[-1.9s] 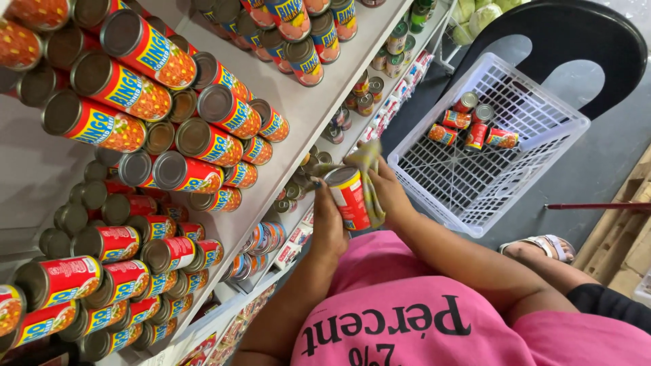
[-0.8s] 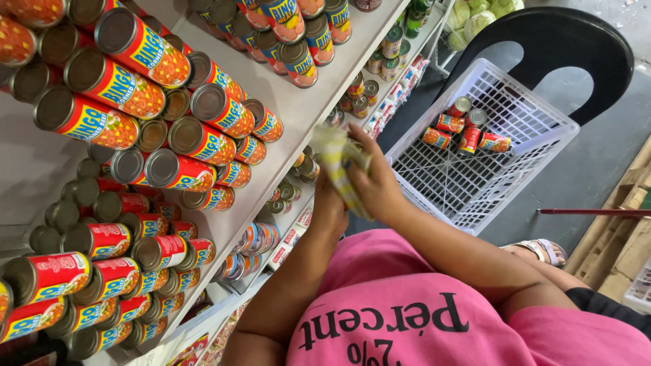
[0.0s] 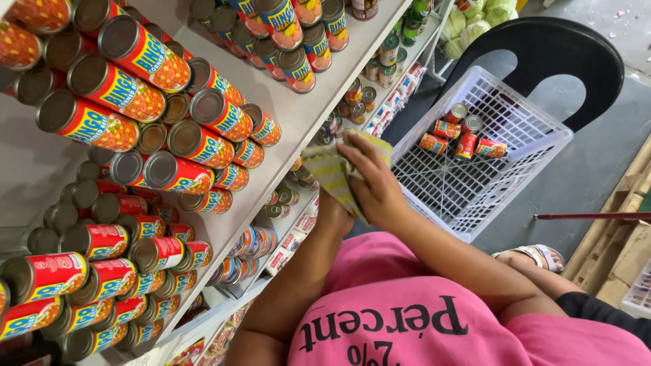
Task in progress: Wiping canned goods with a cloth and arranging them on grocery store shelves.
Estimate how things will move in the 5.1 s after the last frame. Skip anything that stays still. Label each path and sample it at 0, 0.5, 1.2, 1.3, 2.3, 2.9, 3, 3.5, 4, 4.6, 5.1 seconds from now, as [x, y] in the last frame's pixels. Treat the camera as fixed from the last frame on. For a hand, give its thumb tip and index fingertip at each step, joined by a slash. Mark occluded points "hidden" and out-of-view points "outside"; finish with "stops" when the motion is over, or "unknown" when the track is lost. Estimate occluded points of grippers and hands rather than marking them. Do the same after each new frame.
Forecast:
yellow-grey striped cloth: [338, 171] [356, 149] [346, 172] [349, 188] [203, 175] [317, 155] [356, 167] [422, 179] [414, 142] [406, 179] [342, 208]
red Bingo corned beef can: [348, 186] [354, 183] [323, 193] [302, 200] [146, 142] [116, 158] stops
red Bingo corned beef can: [433, 144] [433, 144] [433, 144] [433, 144] [433, 144] [433, 144] [433, 144] [433, 144] [421, 164] [402, 194] [336, 242]
left hand: [332, 161]/[347, 162] [331, 158]/[344, 158] [298, 180]/[318, 181] [276, 184]/[296, 183] [172, 180]/[124, 159] [306, 158]/[301, 125] [359, 163]/[363, 141] [421, 191]/[421, 166] [408, 217]/[406, 203] [391, 186]/[382, 179] [350, 249]/[349, 220]
right hand: [350, 178]/[336, 143] [377, 161]/[361, 130] [357, 174]/[342, 184] [351, 178]/[335, 181] [149, 160]/[142, 124] [293, 155]/[323, 94] [348, 158]/[364, 131] [443, 174]/[437, 169] [421, 148]/[432, 133] [409, 214]/[404, 179] [340, 217]/[346, 205]

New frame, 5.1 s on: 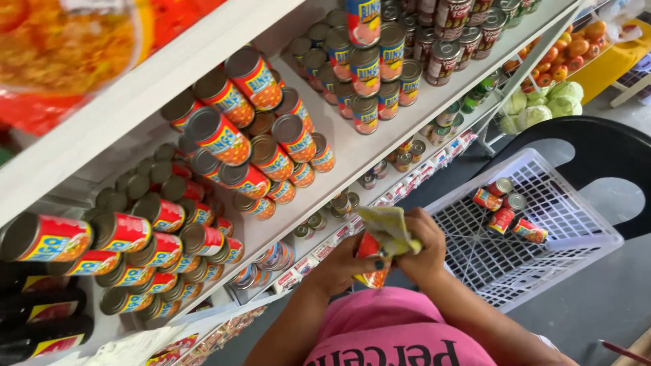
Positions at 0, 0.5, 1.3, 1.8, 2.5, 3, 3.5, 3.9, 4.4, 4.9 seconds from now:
yellow-grey striped cloth: [389, 229] [335, 231] [325, 239] [346, 211] [307, 205] [308, 197] [320, 204] [330, 191] [320, 209] [338, 199]
red Bingo corned beef can: [371, 260] [324, 243] [314, 236] [318, 237] [306, 246] [312, 228] [312, 218] [315, 214] [310, 210] [302, 216]
left hand: [385, 269]/[387, 244] [333, 264]/[322, 218] [317, 231]/[311, 211] [336, 253]/[298, 205] [284, 238]/[286, 216] [283, 217]/[306, 205] [308, 206]/[306, 192] [305, 201]/[304, 186] [280, 201]/[293, 192] [274, 204]/[287, 190]
right hand: [385, 237]/[393, 227] [339, 260]/[327, 239] [326, 280]/[327, 251] [346, 236]/[338, 211] [317, 235]/[303, 207] [321, 240]/[311, 196] [319, 228]/[316, 185] [337, 210]/[329, 176] [332, 232]/[320, 197] [364, 195]/[346, 194]

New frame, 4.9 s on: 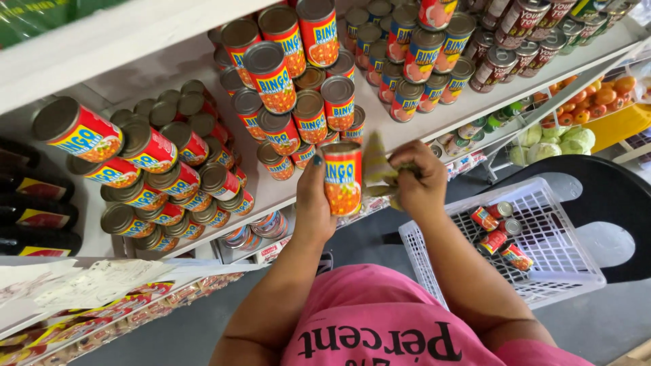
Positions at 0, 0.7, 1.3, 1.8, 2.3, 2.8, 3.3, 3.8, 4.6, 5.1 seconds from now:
yellow-grey striped cloth: [380, 171] [325, 128] [323, 129] [452, 181] [519, 265] [485, 229] [447, 217] [336, 266] [273, 298] [367, 185]
red Bingo corned beef can: [343, 179] [311, 72] [309, 71] [298, 58] stops
red Bingo corned beef can: [492, 241] [492, 241] [492, 241] [492, 241] [492, 241] [461, 231] [422, 218] [334, 265] [327, 223] [322, 194]
left hand: [321, 159]/[333, 150] [285, 94]/[260, 60] [281, 92]/[257, 61] [452, 214]/[457, 192] [447, 265]/[458, 241] [444, 273]/[451, 254] [442, 223]/[433, 210] [362, 288]/[336, 254] [287, 285]/[267, 243] [325, 191]/[317, 180]
right hand: [405, 174]/[391, 168] [318, 101]/[324, 45] [310, 100]/[322, 48] [442, 187]/[459, 169] [514, 264]/[543, 262] [462, 226]/[489, 228] [445, 232]/[443, 225] [364, 295]/[342, 274] [327, 303]/[277, 298] [380, 209]/[375, 167]

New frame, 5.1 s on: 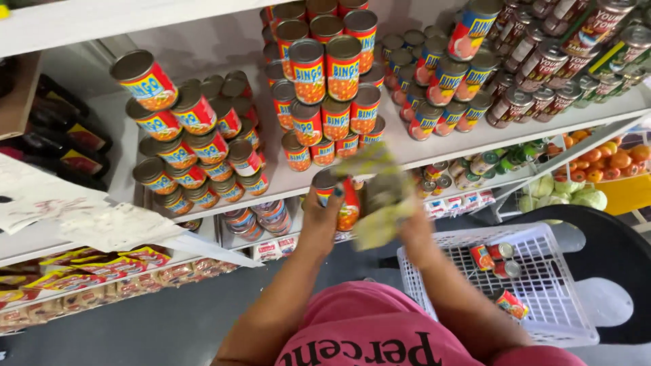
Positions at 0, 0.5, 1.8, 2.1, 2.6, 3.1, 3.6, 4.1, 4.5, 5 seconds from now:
yellow-grey striped cloth: [380, 195] [386, 173] [422, 179] [385, 200] [379, 177] [382, 188] [383, 188] [406, 145] [407, 167] [407, 182]
red Bingo corned beef can: [337, 199] [365, 168] [366, 164] [379, 168] [360, 158] [383, 164] [381, 153] [375, 149] stops
left hand: [341, 194]/[336, 183] [378, 169]/[361, 152] [362, 152]/[361, 141] [377, 163]/[359, 138] [370, 157]/[362, 141] [384, 148]/[374, 134] [394, 155]/[379, 135] [369, 142]/[364, 119] [350, 131]/[365, 123] [387, 146]/[365, 120]
right hand: [387, 218]/[391, 181] [395, 193]/[393, 171] [420, 206]/[406, 174] [389, 193]/[386, 173] [382, 201]/[389, 169] [391, 164]/[382, 146] [399, 175]/[394, 153] [422, 146]/[418, 143] [423, 143]/[424, 126] [407, 158]/[392, 140]

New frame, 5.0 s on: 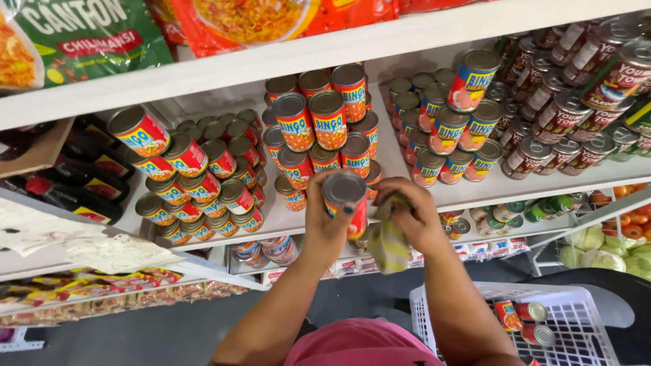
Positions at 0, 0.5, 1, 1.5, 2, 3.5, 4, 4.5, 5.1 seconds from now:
yellow-grey striped cloth: [389, 236] [391, 168] [370, 165] [372, 168] [376, 172] [530, 344] [480, 316] [340, 288] [279, 296]
red Bingo corned beef can: [346, 203] [387, 102] [361, 107] [361, 110] [368, 105] [368, 105] [368, 105] [368, 105] hidden
red Bingo corned beef can: hidden hidden hidden hidden hidden outside [460, 324] [336, 248] [275, 264]
left hand: [355, 205]/[340, 172] [315, 127]/[285, 87] [320, 135]/[288, 98] [315, 136]/[286, 99] [314, 138]/[267, 104] [433, 345]/[447, 336] [436, 306]/[446, 282] [326, 237]/[349, 244] [253, 243]/[277, 242]
right hand: [390, 210]/[373, 191] [382, 137]/[389, 102] [356, 136]/[361, 100] [357, 137]/[367, 100] [360, 138]/[375, 97] [513, 338]/[555, 363] [479, 325]/[496, 318] [344, 320]/[343, 287] [264, 323]/[265, 295]

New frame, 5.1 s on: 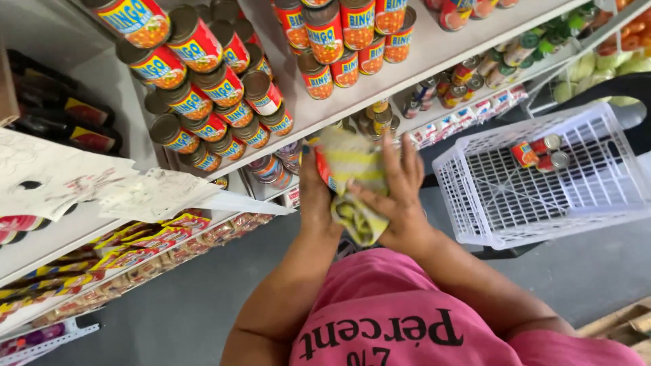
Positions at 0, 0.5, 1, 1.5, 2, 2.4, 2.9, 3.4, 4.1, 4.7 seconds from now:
yellow-grey striped cloth: [354, 183] [366, 194] [403, 172] [311, 191] [352, 159] [358, 145] [329, 184] [338, 174] [341, 191] [388, 151]
red Bingo corned beef can: [325, 168] [321, 167] [314, 175] [331, 189] [345, 202] [345, 198] [335, 204] [336, 199] [327, 191] [338, 205]
left hand: [301, 150]/[321, 146] [299, 148]/[313, 148] [296, 157]/[279, 137] [309, 159]/[325, 147] [326, 170]/[332, 158] [317, 169]/[337, 165] [329, 168]/[337, 164] [320, 172]/[331, 172] [317, 168]/[333, 170] [360, 221]/[343, 187]
right hand: [344, 214]/[343, 184] [359, 206]/[358, 184] [388, 192]/[412, 133] [310, 251]/[309, 185] [365, 182]/[361, 174] [367, 172]/[364, 150] [322, 220]/[342, 154] [343, 194]/[345, 151] [335, 205]/[339, 171] [395, 163]/[396, 150]

